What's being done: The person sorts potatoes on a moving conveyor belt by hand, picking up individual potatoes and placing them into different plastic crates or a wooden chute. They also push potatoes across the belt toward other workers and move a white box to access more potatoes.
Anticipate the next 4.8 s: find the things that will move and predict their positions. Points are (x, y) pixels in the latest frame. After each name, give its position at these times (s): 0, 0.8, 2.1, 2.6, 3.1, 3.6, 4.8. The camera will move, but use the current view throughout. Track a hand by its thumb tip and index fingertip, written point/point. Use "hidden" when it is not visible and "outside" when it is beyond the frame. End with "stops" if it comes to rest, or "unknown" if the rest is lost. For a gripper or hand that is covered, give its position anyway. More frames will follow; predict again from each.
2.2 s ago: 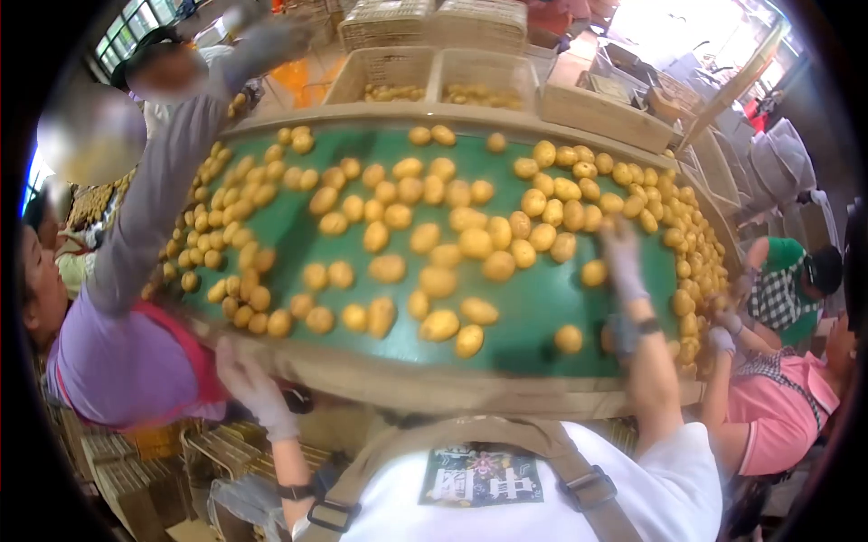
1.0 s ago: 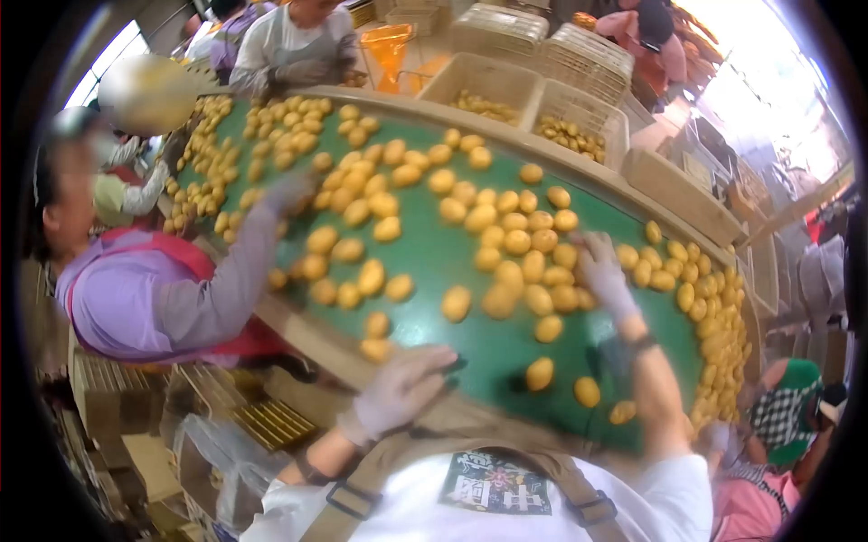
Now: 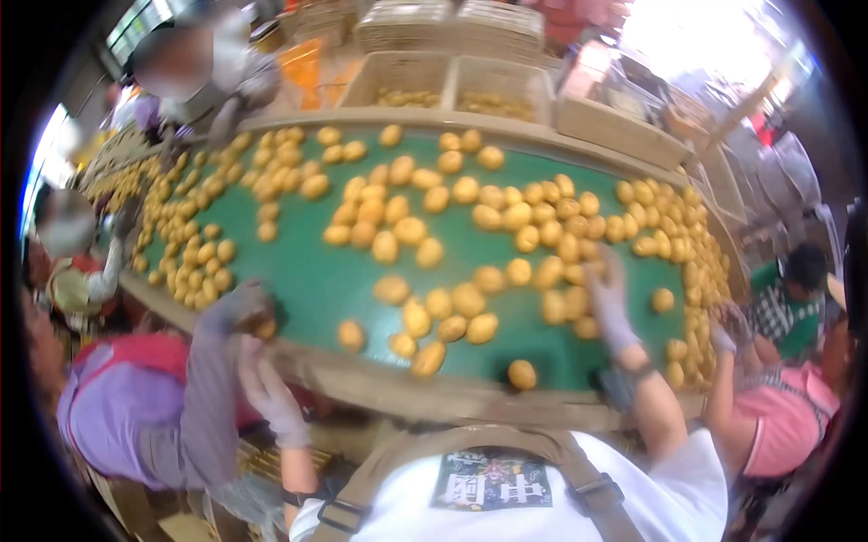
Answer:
left hand: (269, 362)/(260, 342) (486, 384)/(511, 366) (379, 358)/(382, 327) (286, 324)/(284, 309) (296, 340)/(289, 322) (376, 347)/(378, 316) (338, 365)/(346, 338)
right hand: (585, 275)/(602, 250) (636, 196)/(639, 189) (638, 288)/(644, 273) (496, 231)/(497, 200) (458, 227)/(449, 193) (544, 259)/(557, 232) (476, 262)/(479, 236)

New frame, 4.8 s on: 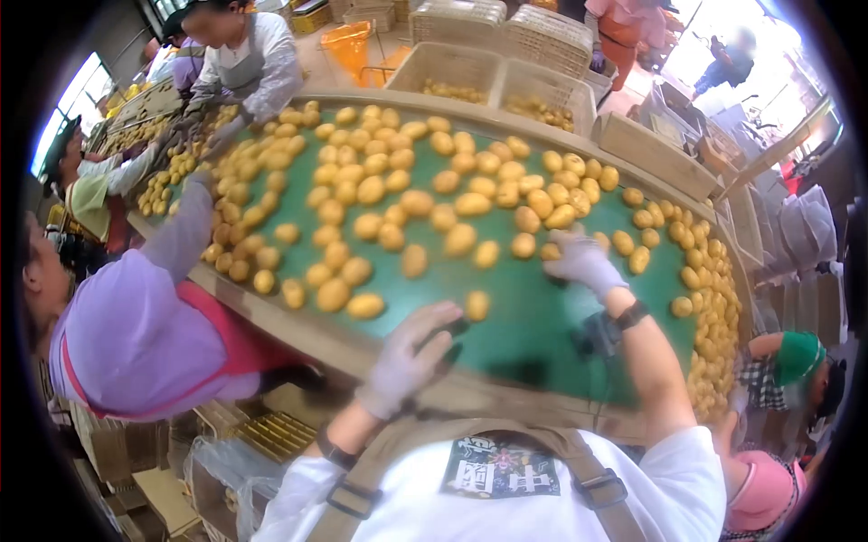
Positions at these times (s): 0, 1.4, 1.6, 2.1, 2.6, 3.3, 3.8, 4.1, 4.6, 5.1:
yellow potato: hidden hidden hidden hidden hidden hidden (191, 270) (195, 243) (202, 216) hidden
left hand: (442, 340)/(451, 316) (244, 329)/(236, 326) (229, 316)/(221, 312) (268, 330)/(278, 317) (189, 215)/(189, 201) (256, 195)/(267, 181) (148, 229)/(150, 218) (147, 221)/(165, 208) (161, 209)/(166, 193) (128, 216)/(142, 197)
right hand: (550, 267)/(553, 244) (651, 287)/(659, 277) (626, 257)/(633, 250) (301, 201)/(321, 175) (320, 155)/(334, 146) (261, 143)/(270, 129) (225, 166)/(233, 149) (222, 142)/(228, 127) (171, 126)/(175, 115) (122, 184)/(118, 168)

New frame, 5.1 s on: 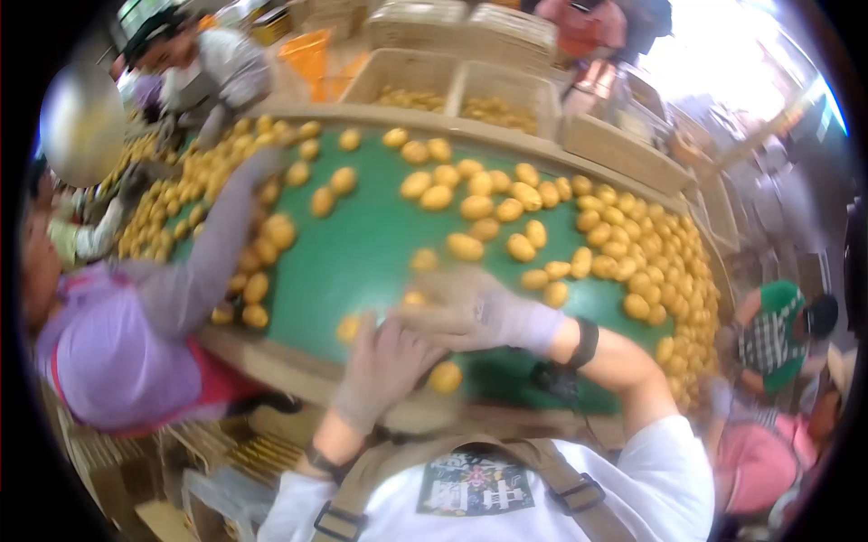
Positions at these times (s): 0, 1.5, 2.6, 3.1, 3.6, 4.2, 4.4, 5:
large yellow potato: hidden hidden hidden hidden hidden (586, 249) (774, 278) hidden
left hand: (437, 343)/(430, 305) (288, 277)/(291, 259) (396, 363)/(405, 328) (420, 296)/(431, 281) (307, 277)/(304, 243) (488, 230)/(513, 220) (435, 227)/(449, 212) (255, 267)/(256, 247)
right hand: (425, 296)/(397, 264) (362, 251)/(353, 215) (591, 192)/(589, 188) (402, 207)/(395, 188) (567, 192)/(572, 172) (574, 252)/(584, 227) (742, 245)/(767, 240) (505, 226)/(519, 198)

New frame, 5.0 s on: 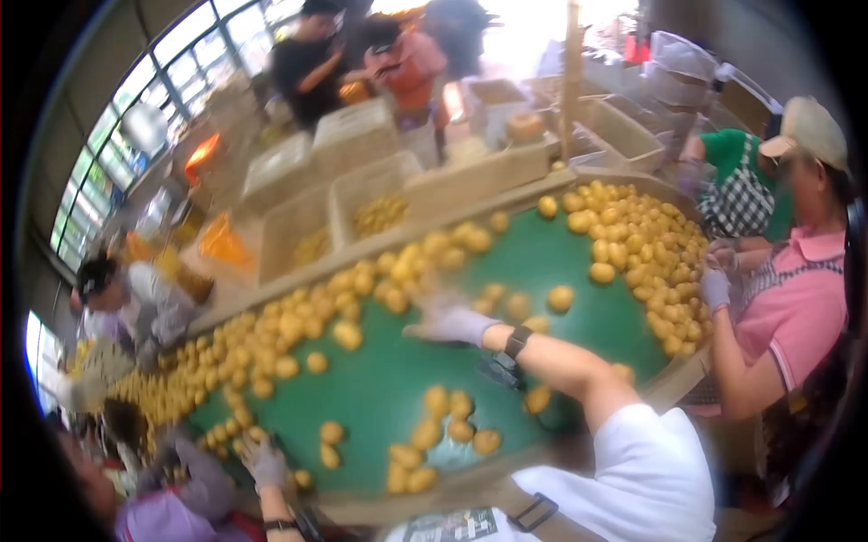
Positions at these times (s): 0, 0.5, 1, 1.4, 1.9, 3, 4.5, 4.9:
left hand: (275, 449)/(268, 435) (378, 480)/(371, 461) (343, 479)/(334, 461) (375, 485)/(369, 459) (326, 511)/(327, 500) (494, 304)/(503, 285) (327, 522)/(328, 511) (293, 521)/(294, 514)
right hand: (413, 330)/(416, 297) (528, 323)/(526, 295) (446, 278)/(446, 268) (402, 427)/(385, 399) (454, 297)/(452, 271) (517, 262)/(522, 232) (513, 338)/(512, 319) (541, 228)/(543, 222)

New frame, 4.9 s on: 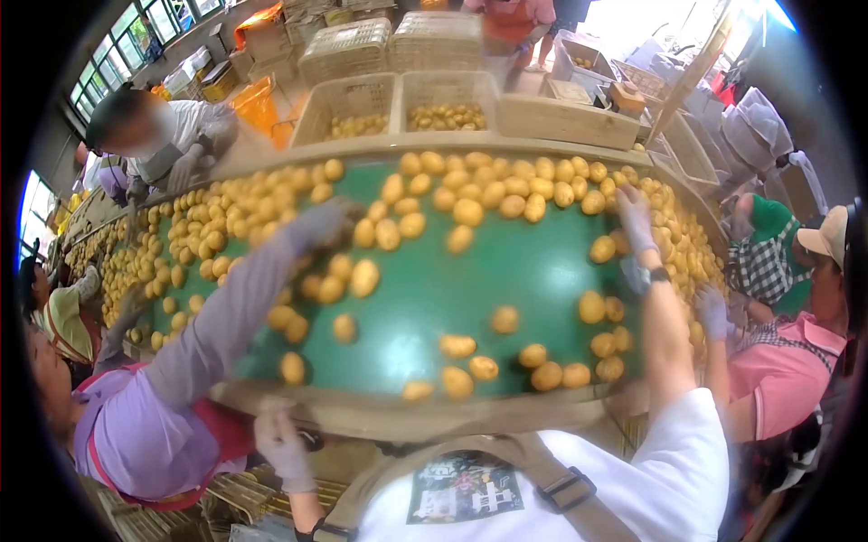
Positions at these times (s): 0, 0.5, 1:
left hand: (282, 412)/(283, 403) (436, 321)/(445, 308) (298, 324)/(293, 301)
right hand: (618, 190)/(618, 186) (404, 267)/(407, 230) (461, 195)/(458, 181)

